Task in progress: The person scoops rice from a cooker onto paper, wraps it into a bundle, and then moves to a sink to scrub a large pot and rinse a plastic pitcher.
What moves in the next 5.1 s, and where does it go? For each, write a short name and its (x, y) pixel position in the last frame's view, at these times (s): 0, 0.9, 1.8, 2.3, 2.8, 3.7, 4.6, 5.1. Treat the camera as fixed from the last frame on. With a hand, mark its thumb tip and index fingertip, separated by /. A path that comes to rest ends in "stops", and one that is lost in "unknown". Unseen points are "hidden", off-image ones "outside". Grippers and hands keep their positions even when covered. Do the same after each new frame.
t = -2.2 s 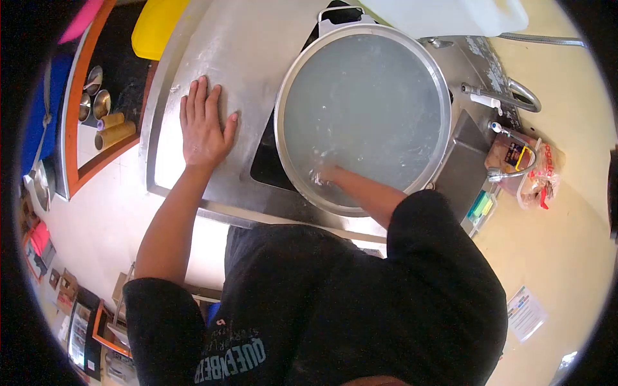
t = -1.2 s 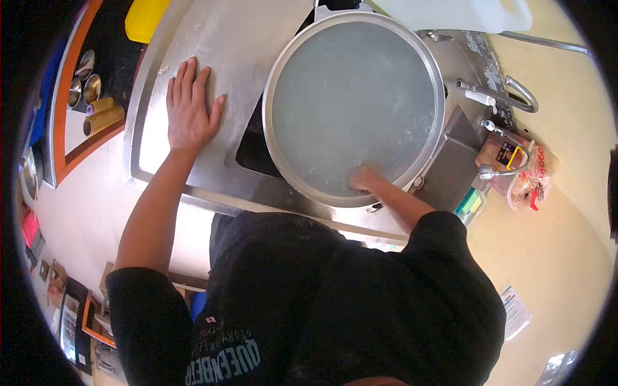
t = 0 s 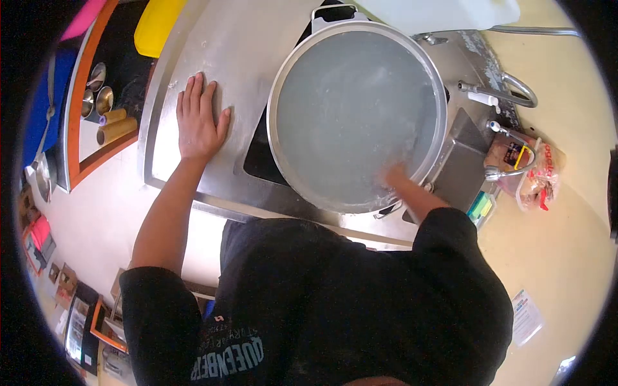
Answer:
left hand: (225, 106)/(211, 81) (231, 108)/(217, 81) (227, 108)/(214, 82) (226, 107)/(213, 81) (230, 107)/(216, 81) (332, 143)/(336, 118) (334, 185)/(322, 175) (309, 49)/(307, 24)
right hand: (379, 174)/(381, 167) (416, 86)/(412, 75) (332, 51)/(330, 52) (317, 130)/(318, 128) (348, 140)/(350, 138) (374, 197)/(366, 190) (417, 207)/(420, 197) (443, 183)/(449, 169)

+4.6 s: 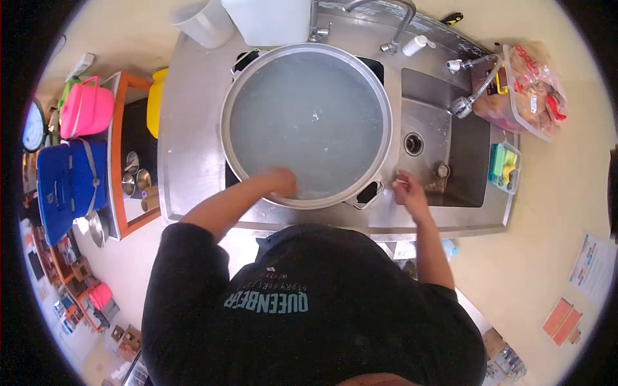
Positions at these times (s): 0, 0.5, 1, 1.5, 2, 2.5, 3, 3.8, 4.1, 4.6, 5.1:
translucent plastic pitcher: (205, 23) (205, 23) (196, 21) (293, 102) (313, 108) (327, 107) (405, 122) (299, 97) (303, 120) (330, 137) (402, 123)
left hand: (300, 188)/(293, 184) (232, 95)/(225, 81) (208, 129)/(196, 116) (230, 137)/(213, 116) (297, 138)/(291, 138) (284, 120)/(289, 124) (390, 113)/(372, 80) (251, 122)/(275, 115) (270, 135)/(276, 140) (286, 125)/(299, 131) (462, 163)/(462, 131)
right hand: (399, 182)/(403, 172) (358, 133)/(363, 119) (187, 11)/(205, 13) (317, 130)/(311, 99) (330, 141)/(329, 117) (346, 126)/(346, 122) (411, 145)/(406, 145) (322, 124)/(308, 103) (317, 146)/(310, 127) (358, 149)/(354, 148) (423, 159)/(415, 158)

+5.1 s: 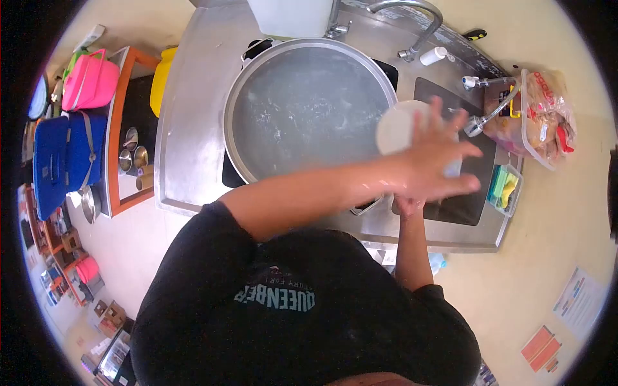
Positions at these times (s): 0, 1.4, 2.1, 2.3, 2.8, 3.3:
translucent plastic pitcher: (410, 133) (305, 146) (411, 127) (435, 146) (306, 93) (310, 117)
left hand: (469, 189)/(473, 155) (263, 121)/(279, 125) (461, 164)/(455, 119) (474, 245)/(500, 195) (252, 103)/(277, 95) (280, 124)/(280, 130)
right hand: (427, 172)/(419, 171) (326, 153)/(341, 128) (423, 157)/(410, 150) (418, 153)/(406, 141) (330, 111)/(326, 87) (332, 145)/(329, 120)

